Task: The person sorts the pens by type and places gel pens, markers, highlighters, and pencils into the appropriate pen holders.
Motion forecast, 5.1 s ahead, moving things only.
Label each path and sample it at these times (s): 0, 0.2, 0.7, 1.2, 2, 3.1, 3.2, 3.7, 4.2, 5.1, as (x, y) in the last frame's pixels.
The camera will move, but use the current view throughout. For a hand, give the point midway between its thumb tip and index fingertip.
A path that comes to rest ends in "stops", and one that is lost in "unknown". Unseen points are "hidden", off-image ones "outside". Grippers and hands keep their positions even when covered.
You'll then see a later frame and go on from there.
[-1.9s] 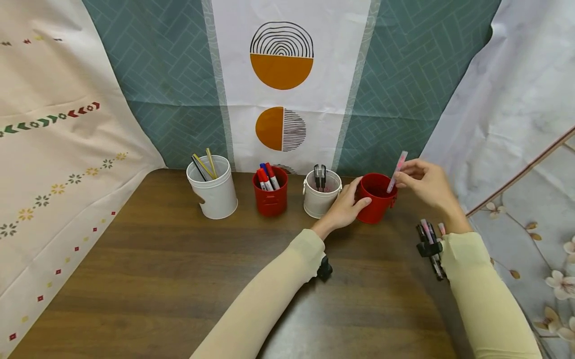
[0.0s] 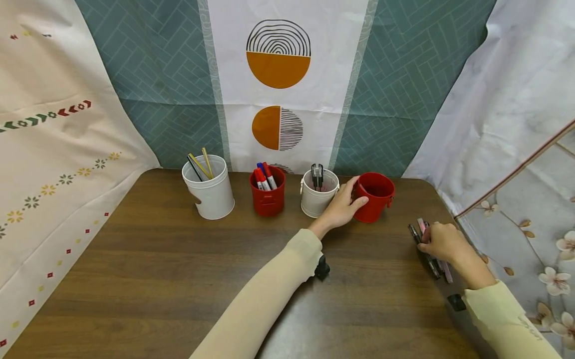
black gel pen: (424, 249) (422, 249) (417, 233) (411, 212) (404, 206) (399, 204) (398, 204) (394, 203) (372, 182) (343, 162)
left hand: (363, 188) (363, 188) (362, 187) (363, 187) (356, 186) (310, 182) (309, 182) stops
right hand: (421, 245) (419, 246) (414, 231) (411, 211) (404, 205) (398, 204) (398, 204) (393, 203) (370, 183) (342, 162)

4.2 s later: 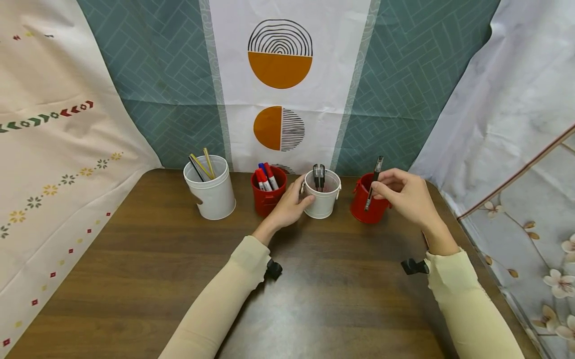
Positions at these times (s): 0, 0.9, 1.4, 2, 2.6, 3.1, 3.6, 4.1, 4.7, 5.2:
black gel pen: (374, 182) (345, 162) (333, 171) (323, 179) hidden hidden hidden hidden hidden hidden
pink highlighter: (428, 241) (428, 241) (428, 241) (428, 241) (428, 241) (428, 241) (428, 241) (427, 239) (417, 237) (418, 215)
right hand: (372, 184) (343, 162) (331, 171) (331, 173) (364, 180) (412, 203) (427, 226) (426, 235) (419, 236) (418, 216)

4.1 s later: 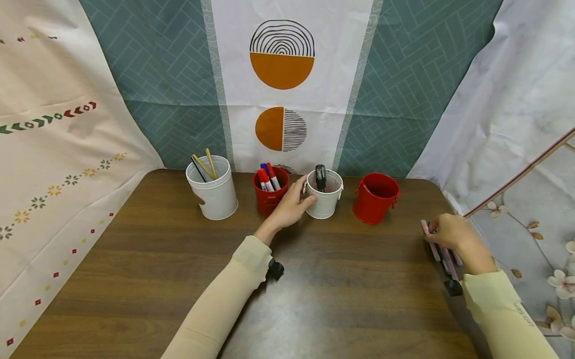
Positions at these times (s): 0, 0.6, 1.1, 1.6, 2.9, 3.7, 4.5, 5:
pink highlighter: (430, 240) (422, 239) (423, 218) (413, 195) (410, 185) (413, 185) (412, 186) (413, 177)
left hand: (311, 187) (311, 186) (311, 187) (311, 186) (314, 181) (365, 179) (367, 187) (365, 188)
right hand: (428, 236) (421, 236) (421, 217) (413, 194) (408, 185) (411, 185) (410, 184) (412, 176)

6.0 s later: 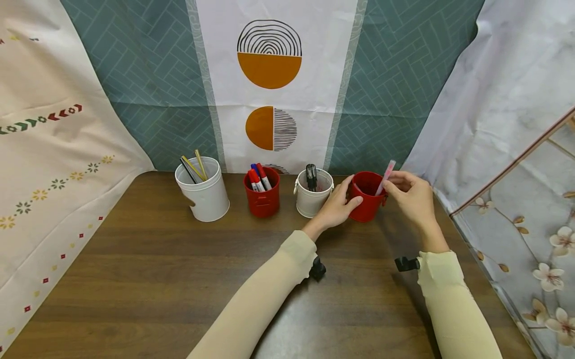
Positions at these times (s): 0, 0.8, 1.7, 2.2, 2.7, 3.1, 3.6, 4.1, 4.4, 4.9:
pink highlighter: (385, 177) (359, 189) stops
black gel pen: (427, 243) (427, 243) (428, 245) (429, 246) (420, 248) (416, 236) (410, 213) (406, 206) (403, 202) (399, 201)
left hand: (355, 187) (355, 187) (356, 186) (355, 187) (355, 187) (355, 187) (354, 187) (352, 192) (343, 189) (308, 177)
right hand: (382, 179) (413, 189) (427, 238) (427, 242) (420, 243) (414, 233) (410, 213) (405, 206) (403, 203) (398, 202)

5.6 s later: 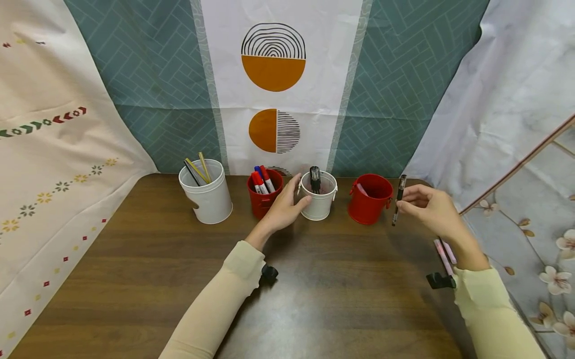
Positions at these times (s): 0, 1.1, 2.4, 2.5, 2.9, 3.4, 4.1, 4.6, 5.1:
black gel pen: (398, 199) (361, 171) (330, 173) (330, 174) (317, 179) hidden hidden hidden hidden
right hand: (398, 202) (359, 172) (328, 173) (328, 173) (327, 174) (334, 171) (364, 177) (413, 207) (435, 239)

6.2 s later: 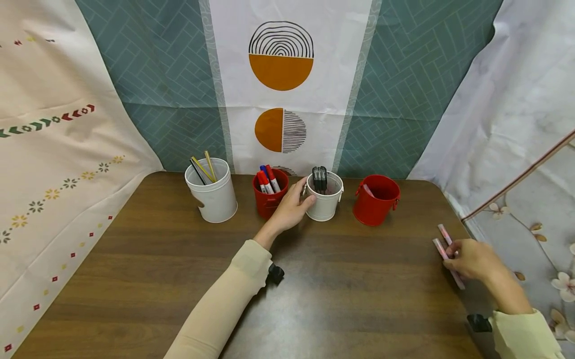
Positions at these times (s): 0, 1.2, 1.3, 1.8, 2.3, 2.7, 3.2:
pink highlighter: (448, 263) (401, 185) (400, 185) (405, 184) (404, 183) (405, 183) (409, 182)
left hand: (310, 187) (310, 187) (310, 187) (310, 186) (312, 181) (330, 175) (367, 182)
right hand: (445, 260) (398, 186) (397, 185) (401, 184) stops

